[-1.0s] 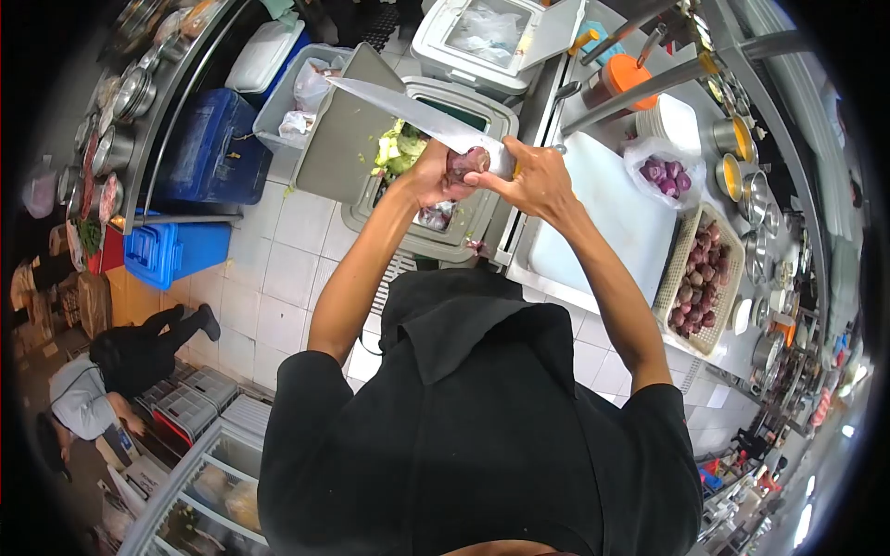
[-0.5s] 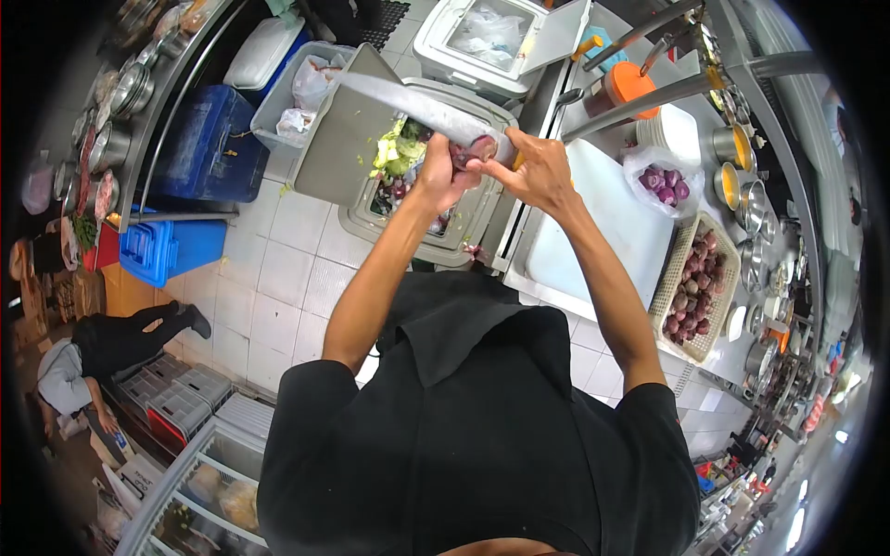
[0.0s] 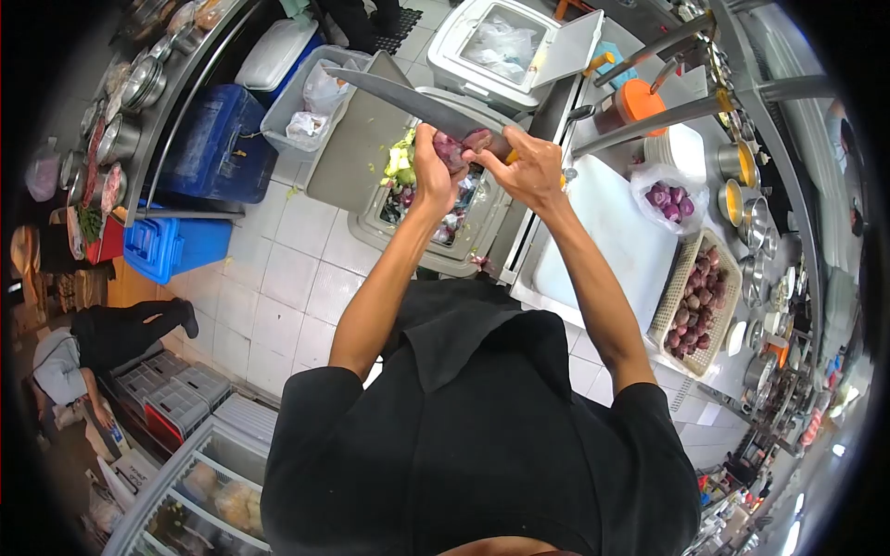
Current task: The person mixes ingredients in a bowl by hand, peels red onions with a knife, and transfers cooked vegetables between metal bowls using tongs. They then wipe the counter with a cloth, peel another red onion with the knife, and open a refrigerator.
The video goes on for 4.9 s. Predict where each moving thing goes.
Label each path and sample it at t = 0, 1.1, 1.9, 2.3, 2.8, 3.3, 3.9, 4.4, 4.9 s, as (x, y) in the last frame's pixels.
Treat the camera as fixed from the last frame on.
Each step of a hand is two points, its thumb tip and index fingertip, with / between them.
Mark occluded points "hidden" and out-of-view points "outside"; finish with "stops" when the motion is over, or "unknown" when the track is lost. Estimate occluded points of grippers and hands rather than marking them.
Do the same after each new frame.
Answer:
large knife with yellow handle: (448, 118) (460, 126) (456, 122) (438, 120) (439, 121) (447, 110) (420, 171) (492, 133) (463, 112)
red onion: (453, 152) (441, 155) (444, 147) (440, 153) (449, 151) (445, 155) (415, 140) (428, 153) (450, 155)
left hand: (428, 116)/(462, 129) (420, 135)/(450, 141) (426, 126)/(446, 132) (435, 113)/(453, 139) (430, 121)/(456, 124) (420, 135)/(445, 137) (391, 133)/(424, 134) (401, 153)/(430, 143) (439, 162)/(447, 138)
right hand: (473, 153)/(515, 154) (454, 157)/(504, 159) (448, 157)/(502, 159) (445, 160)/(491, 158) (448, 160)/(492, 161) (463, 147)/(483, 142) (446, 199)/(488, 191) (486, 152)/(514, 162) (480, 135)/(503, 167)

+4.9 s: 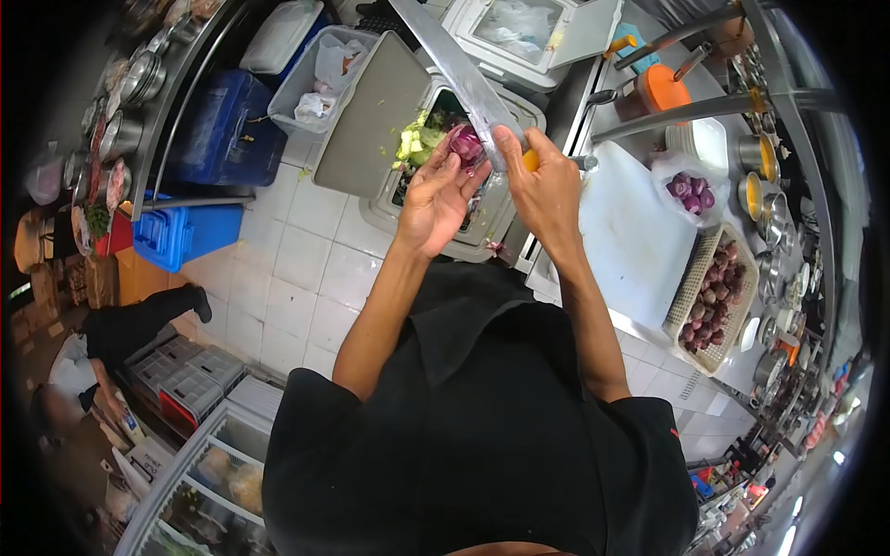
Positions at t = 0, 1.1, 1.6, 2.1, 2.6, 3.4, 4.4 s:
large knife with yellow handle: (480, 100) (490, 96) (484, 95) (488, 94) (483, 94) (504, 93) (464, 141)
red onion: (466, 146) (473, 142) (470, 145) (472, 145) (465, 145) (423, 148) (447, 503)
left hand: (453, 154)/(463, 127) (468, 156)/(462, 122) (461, 155)/(460, 125) (469, 157)/(465, 128) (468, 159)/(450, 124) (431, 165)/(409, 125) (443, 514)/(441, 506)
right hand: (499, 127)/(522, 160) (512, 132)/(532, 163) (502, 133)/(528, 164) (492, 142)/(524, 165) (489, 147)/(526, 163) (498, 140)/(507, 146) (469, 152)/(458, 147)

